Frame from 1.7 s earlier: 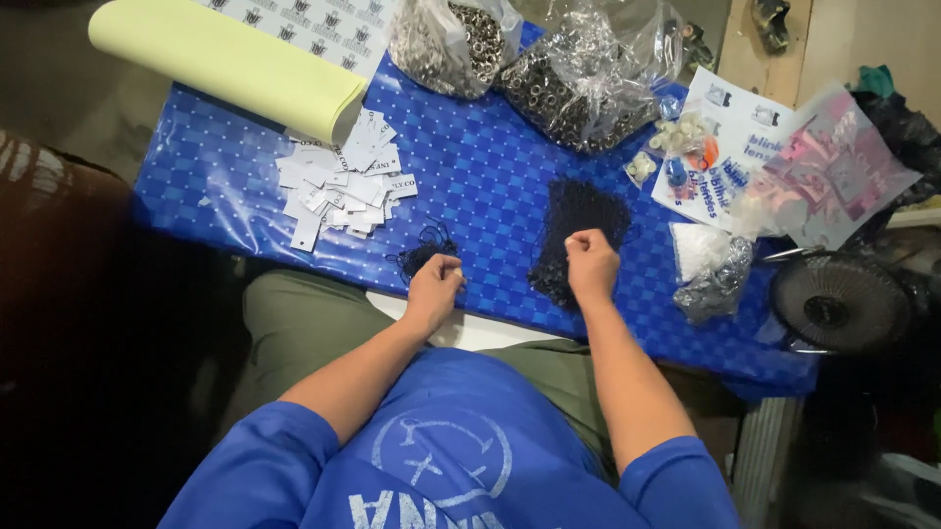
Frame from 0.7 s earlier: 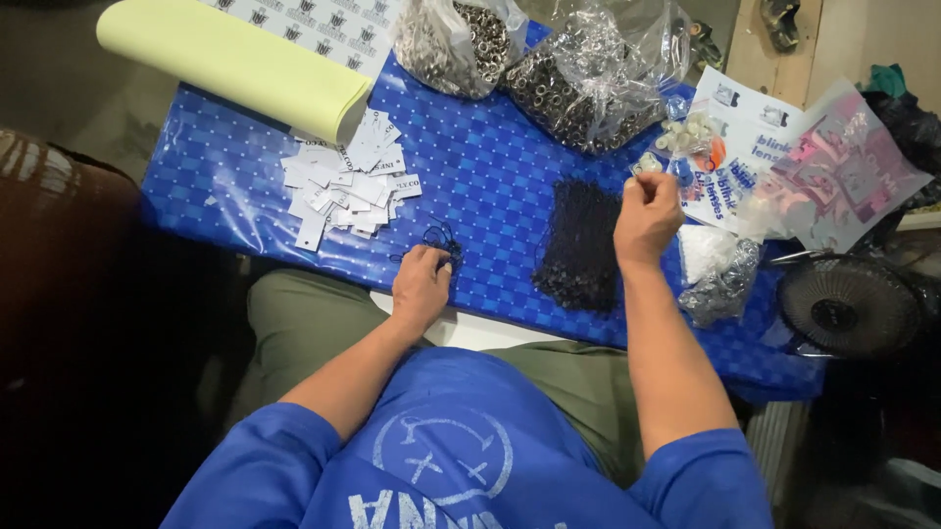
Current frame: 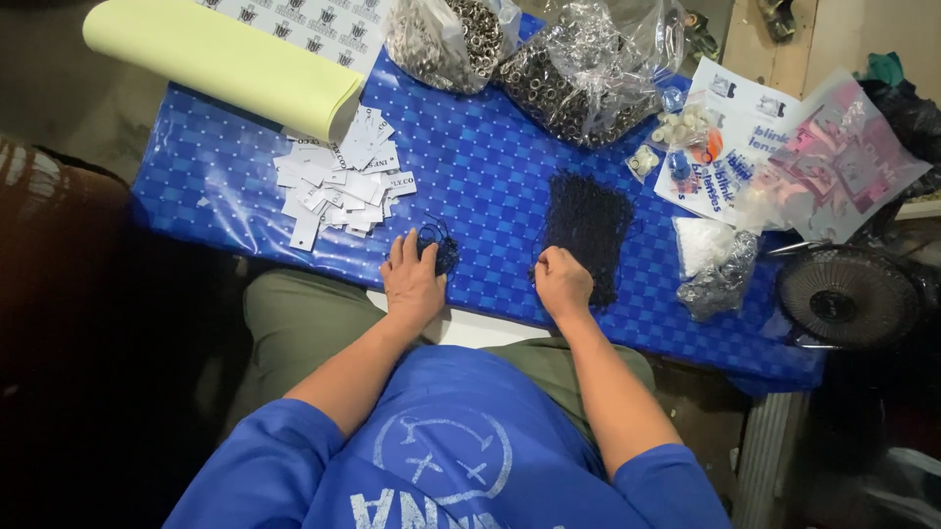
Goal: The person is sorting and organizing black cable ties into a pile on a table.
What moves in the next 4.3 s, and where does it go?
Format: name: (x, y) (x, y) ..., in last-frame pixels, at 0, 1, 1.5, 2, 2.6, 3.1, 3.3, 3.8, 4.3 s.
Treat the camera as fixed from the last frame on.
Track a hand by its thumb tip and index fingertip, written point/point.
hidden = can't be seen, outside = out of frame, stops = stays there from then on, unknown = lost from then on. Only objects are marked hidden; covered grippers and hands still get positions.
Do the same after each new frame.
small tangled bunch of black cable ties: (435, 248) (441, 250) (446, 255) (483, 269) (445, 234) (439, 236) (445, 245) stops
single black cable tie: hidden hidden hidden hidden (486, 261) (511, 278) hidden hidden hidden
left hand: (442, 280)/(432, 249) (434, 263)/(429, 259) (437, 224)/(442, 234) (481, 235)/(484, 250) (435, 202)/(437, 211) (438, 215)/(433, 213) (445, 226)/(441, 225) (454, 237)/(451, 234) (456, 241)/(453, 237)
right hand: (544, 264)/(543, 264) (545, 301)/(546, 299) (538, 301)/(537, 302) (484, 281)/(490, 247) (506, 277)/(499, 281) (539, 271)/(512, 264) (563, 270)/(509, 264) (511, 289)/(506, 279) (561, 287)/(558, 279)

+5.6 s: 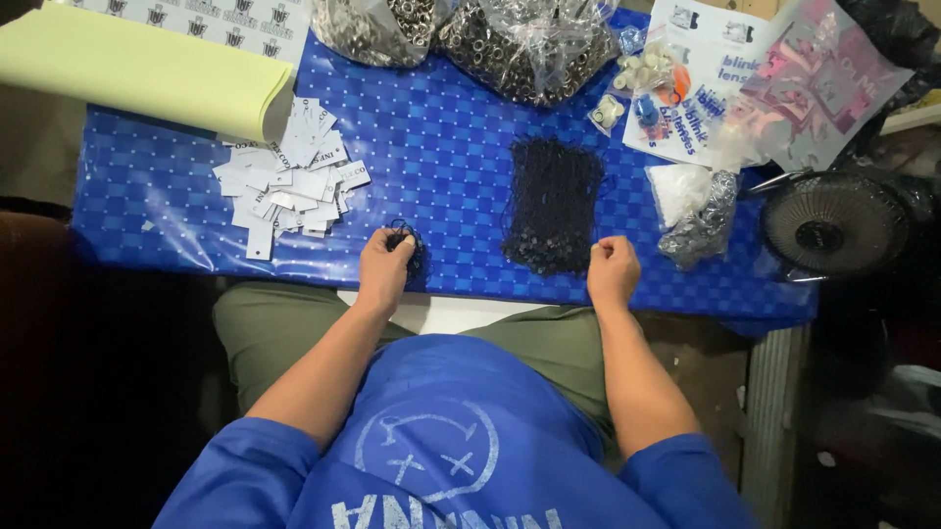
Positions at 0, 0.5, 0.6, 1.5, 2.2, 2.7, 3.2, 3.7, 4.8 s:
small tangled bunch of black cable ties: (407, 248) (408, 248) (420, 249) (419, 240) (387, 236) (431, 237) (448, 237) (427, 233) (437, 231)
left hand: (413, 245)/(409, 240) (415, 246)/(411, 237) (429, 249)/(424, 234) (419, 230)/(419, 212) (385, 231)/(384, 214) (422, 242)/(420, 223) (462, 254)/(434, 198) (463, 253)/(468, 243) (451, 251)/(428, 201)
right hand: (599, 249)/(603, 248) (597, 249)/(600, 248) (580, 244)/(580, 239) (516, 254)/(515, 250) (575, 227)/(571, 224) (557, 218)/(551, 210) (530, 206)/(517, 205) (526, 198)/(514, 197) (530, 230)/(521, 221)

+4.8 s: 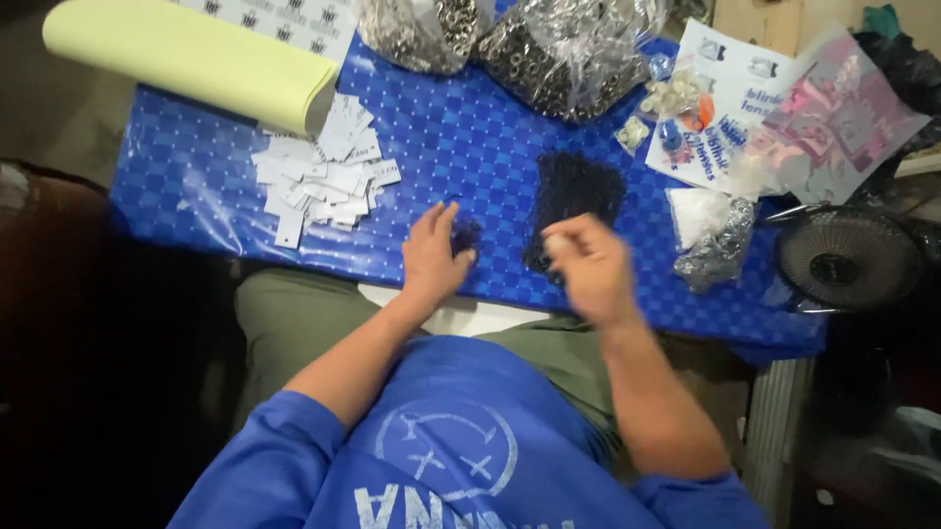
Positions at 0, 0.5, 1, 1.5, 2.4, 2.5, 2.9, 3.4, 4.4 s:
left hand: (471, 257)/(454, 207) (484, 270)/(480, 266) (481, 263)/(478, 250) (445, 246)/(442, 245) (432, 254)/(430, 243) (433, 254)/(429, 242) (461, 249)/(434, 217) (445, 238)/(442, 227) (476, 228)/(480, 212)
right hand: (555, 241)/(548, 231) (574, 248)/(571, 236) (605, 244)/(597, 237) (611, 233)/(604, 224) (552, 239)/(556, 239) (545, 248)/(550, 247) (533, 278)/(536, 276) (520, 285)/(521, 282) (468, 283)/(469, 269)

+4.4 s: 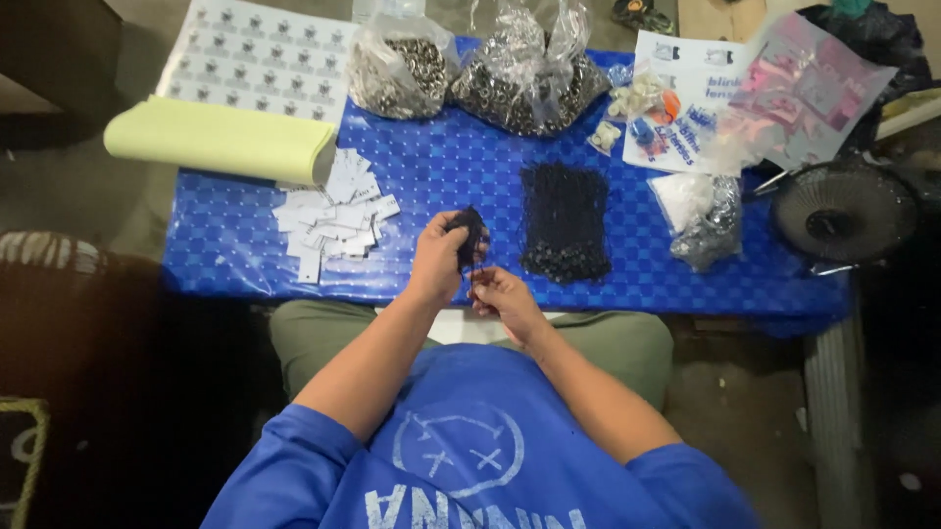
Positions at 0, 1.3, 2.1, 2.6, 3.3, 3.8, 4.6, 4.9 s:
small tangled bunch of black cable ties: (468, 237) (441, 246) (441, 220) (434, 206) (438, 211) (415, 236) stops
single black cable tie: (473, 273) (479, 277) (506, 276) (510, 273) (502, 267) (499, 254) (532, 209) (543, 176)
left hand: (467, 233)/(470, 218) (443, 241)/(439, 232) (443, 221)/(439, 206) (430, 193)/(432, 187) (438, 207)/(440, 194) (406, 257)/(395, 243) (429, 288)/(419, 285) (422, 291)/(416, 291)
right hand: (474, 290)/(473, 277) (498, 285)/(496, 284) (512, 279)/(508, 282) (520, 277)/(513, 280) (506, 282)/(502, 285) (515, 258)/(516, 250) (538, 184)/(536, 184) (552, 152)/(548, 149)

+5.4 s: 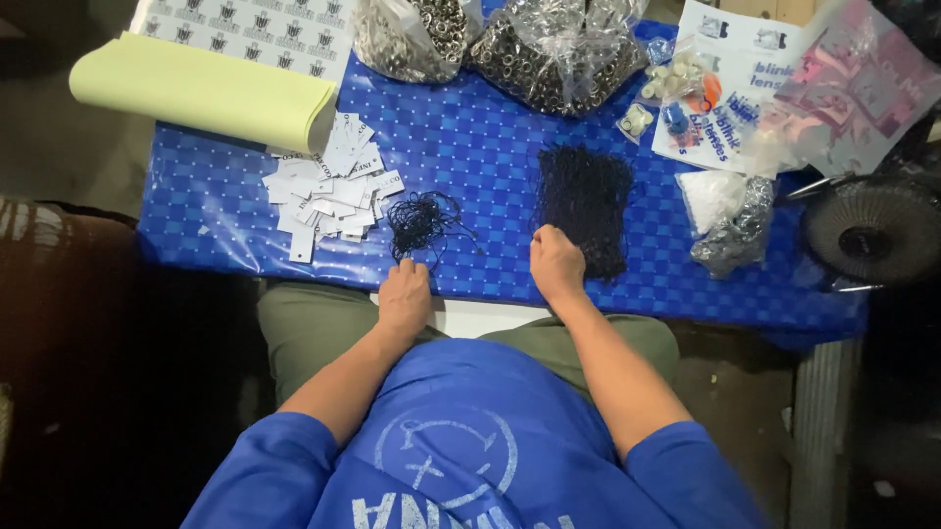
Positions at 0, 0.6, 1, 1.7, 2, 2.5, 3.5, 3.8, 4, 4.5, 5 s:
single black cable tie: hidden hidden (457, 288) (499, 279) (511, 267) (566, 201) hidden hidden hidden hidden hidden
left hand: (423, 283)/(417, 283) (415, 280)/(413, 278) (445, 279)/(441, 269) (474, 292)/(469, 295) (511, 284)/(512, 277) (476, 277)/(477, 268) (470, 283)/(470, 274) (468, 291)/(463, 282) (464, 297)/(461, 283) (487, 260)/(483, 240) (534, 265)/(531, 257)
right hand: (537, 242)/(538, 241) (485, 288)/(484, 287) (465, 302)/(469, 292) (521, 271)/(520, 272) (520, 260)/(517, 259) (589, 162)/(594, 154) (533, 260)/(534, 256) (483, 247)/(496, 210) (478, 225)/(506, 194) (636, 234)/(651, 220) (606, 260)/(607, 257)

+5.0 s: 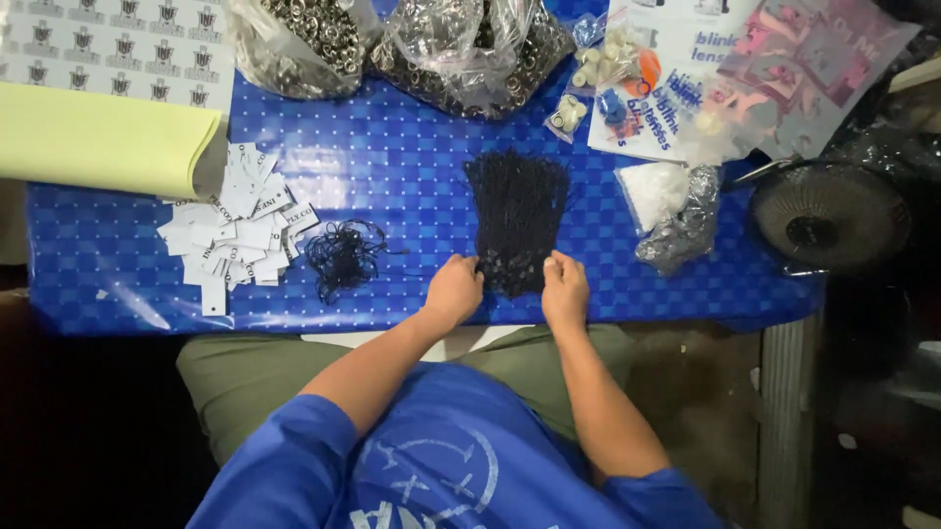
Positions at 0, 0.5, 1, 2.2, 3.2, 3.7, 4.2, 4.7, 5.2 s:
single black cable tie: hidden hidden hidden hidden hidden (424, 286) (420, 283) (436, 292) (448, 312)
left hand: (478, 273)/(475, 263) (468, 238)/(468, 219) (435, 262)/(442, 257) (452, 219)/(450, 212) (393, 309)/(398, 287) (389, 326)/(395, 296) (373, 312)/(357, 276) (371, 313)/(357, 277) (408, 318)/(402, 323)
right hand: (552, 261)/(554, 256) (564, 223)/(575, 213) (574, 248)/(576, 234) (592, 229)/(589, 222) (537, 293)/(539, 283) (454, 301)/(456, 298) (455, 304)/(464, 309) (465, 297)/(470, 304) (479, 310)/(479, 303)

